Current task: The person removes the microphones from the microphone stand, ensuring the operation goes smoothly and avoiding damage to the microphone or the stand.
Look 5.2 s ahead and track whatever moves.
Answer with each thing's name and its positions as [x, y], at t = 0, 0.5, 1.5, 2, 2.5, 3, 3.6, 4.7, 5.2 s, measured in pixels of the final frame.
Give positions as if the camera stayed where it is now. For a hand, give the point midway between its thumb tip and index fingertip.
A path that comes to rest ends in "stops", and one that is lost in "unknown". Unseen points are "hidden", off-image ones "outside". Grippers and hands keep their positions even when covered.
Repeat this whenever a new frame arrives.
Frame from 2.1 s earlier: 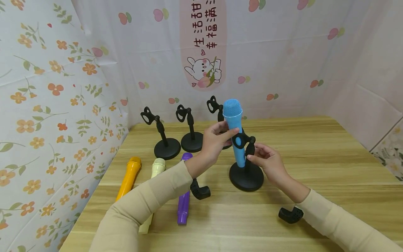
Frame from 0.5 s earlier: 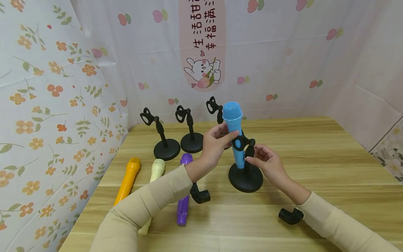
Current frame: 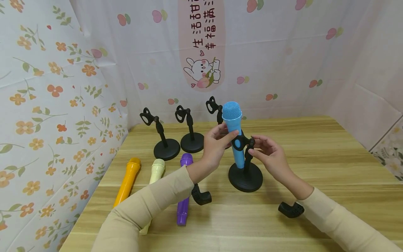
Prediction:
light blue toy microphone: [236, 134] [235, 134] [236, 134] [236, 134] [235, 133] [234, 132] [233, 132] [213, 131] [214, 133]
left hand: [237, 127] [237, 127] [238, 126] [238, 126] [237, 125] [236, 125] [233, 124] [212, 120] [213, 122]

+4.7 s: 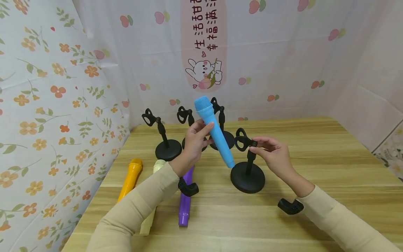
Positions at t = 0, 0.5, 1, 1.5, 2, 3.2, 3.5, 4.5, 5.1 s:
light blue toy microphone: [215, 132] [216, 134] [219, 139] [220, 146] [221, 153] [227, 171] [228, 174] [229, 181] [231, 184]
black desktop microphone stand: [249, 165] [249, 165] [249, 164] [249, 164] [249, 165] [256, 144] [258, 139] [258, 128] [260, 127]
left hand: [214, 121] [215, 123] [218, 127] [220, 133] [221, 138] [230, 155] [231, 159] [232, 166] [234, 170]
right hand: [255, 145] [255, 145] [254, 152] [254, 154] [254, 153] [263, 133] [263, 128] [263, 115] [265, 114]

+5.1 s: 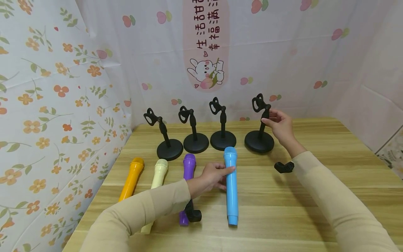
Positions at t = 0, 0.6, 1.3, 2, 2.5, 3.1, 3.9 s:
left hand: [235, 170] [234, 170] [233, 169] [234, 170] [234, 170] [234, 169] [230, 161]

